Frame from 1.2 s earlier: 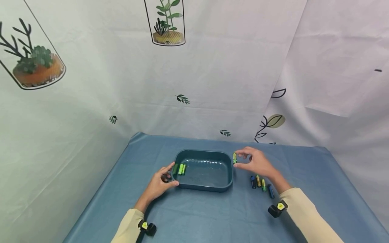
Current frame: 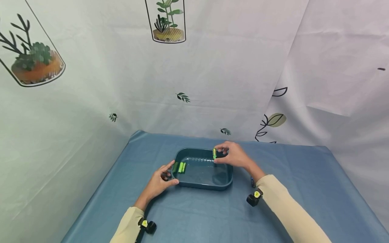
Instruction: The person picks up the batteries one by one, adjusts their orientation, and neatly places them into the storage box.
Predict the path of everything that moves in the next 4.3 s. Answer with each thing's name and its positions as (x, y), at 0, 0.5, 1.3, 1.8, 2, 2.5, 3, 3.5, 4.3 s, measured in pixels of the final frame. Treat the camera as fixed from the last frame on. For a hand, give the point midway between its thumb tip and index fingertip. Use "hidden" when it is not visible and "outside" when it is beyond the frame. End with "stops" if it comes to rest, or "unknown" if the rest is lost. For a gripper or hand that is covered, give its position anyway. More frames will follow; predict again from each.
green and yellow battery: (215, 154) (204, 157) (192, 161) (189, 162) (188, 162) (187, 164) (187, 166) stops
right hand: (212, 156) (200, 159) (188, 163) (185, 165) stops

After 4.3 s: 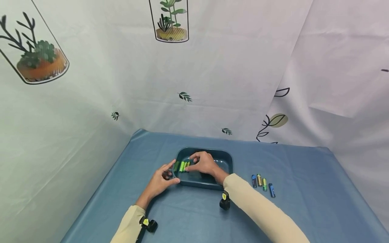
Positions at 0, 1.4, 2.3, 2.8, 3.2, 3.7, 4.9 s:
right hand: (185, 166) (249, 161) (275, 185) (274, 190) (273, 193) stops

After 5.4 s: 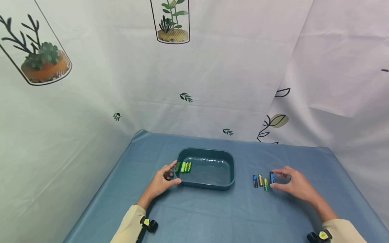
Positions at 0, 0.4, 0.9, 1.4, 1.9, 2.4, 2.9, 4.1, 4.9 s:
blue battery: (272, 178) (261, 168) (249, 160) (236, 154) (225, 153) (219, 154) (210, 155) (197, 159) (193, 163)
right hand: (270, 180) (259, 171) (246, 163) (233, 157) (222, 156) (216, 156) (207, 157) (192, 162) (189, 165)

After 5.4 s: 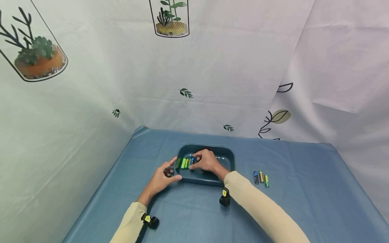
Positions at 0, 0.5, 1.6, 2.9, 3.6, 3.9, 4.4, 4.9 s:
right hand: (188, 164) (188, 165) (189, 160) (247, 162) (267, 176) (268, 179) (267, 181) (266, 183)

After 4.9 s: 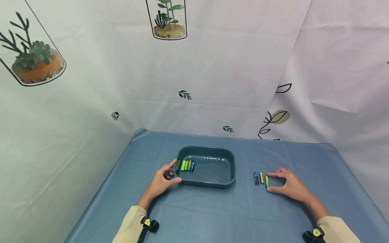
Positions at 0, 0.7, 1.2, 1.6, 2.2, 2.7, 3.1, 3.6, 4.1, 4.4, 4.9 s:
green and yellow battery: (267, 182) (269, 177) (266, 169) (259, 163) (245, 156) (236, 154) (228, 154) (221, 153) (215, 152) (212, 153) (207, 154)
right hand: (266, 184) (268, 180) (266, 172) (259, 166) (244, 158) (234, 156) (226, 156) (219, 155) (213, 154) (209, 155) (204, 157)

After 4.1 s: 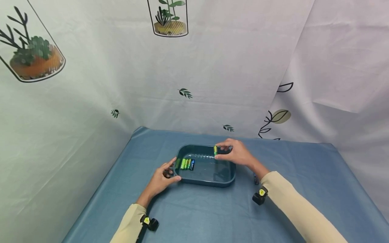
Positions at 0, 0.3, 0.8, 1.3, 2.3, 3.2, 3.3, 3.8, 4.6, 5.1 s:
green and yellow battery: (215, 151) (212, 152) (207, 153) (202, 154) (198, 157) (197, 160) (196, 160) (196, 161) (196, 163) (196, 164)
right hand: (213, 153) (209, 154) (204, 156) (200, 156) (196, 160) (193, 163) (193, 163) (192, 164) (192, 166) (196, 161)

